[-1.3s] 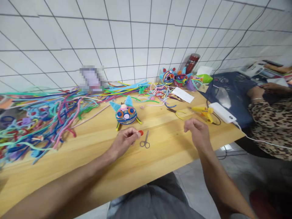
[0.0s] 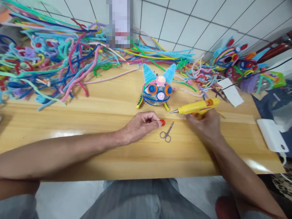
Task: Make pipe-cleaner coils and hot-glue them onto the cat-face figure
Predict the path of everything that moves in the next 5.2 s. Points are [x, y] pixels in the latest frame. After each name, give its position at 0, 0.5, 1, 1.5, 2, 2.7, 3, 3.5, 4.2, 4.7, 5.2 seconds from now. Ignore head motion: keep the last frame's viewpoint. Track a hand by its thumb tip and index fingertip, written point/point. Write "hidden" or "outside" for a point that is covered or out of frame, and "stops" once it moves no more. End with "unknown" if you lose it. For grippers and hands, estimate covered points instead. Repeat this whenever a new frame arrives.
yellow hot glue gun: [198, 108] [192, 113] [198, 111] [193, 111] [192, 113] [192, 112] [190, 113] stops
right hand: [187, 113]/[192, 116] [187, 119]/[189, 119] [189, 115]/[193, 119] [183, 119]/[187, 116] [189, 119]/[192, 121] [183, 117]/[188, 114] [189, 118]/[190, 118] [190, 119]/[197, 125] [189, 120]/[195, 125] [190, 120]/[198, 125] [189, 120]/[195, 124]

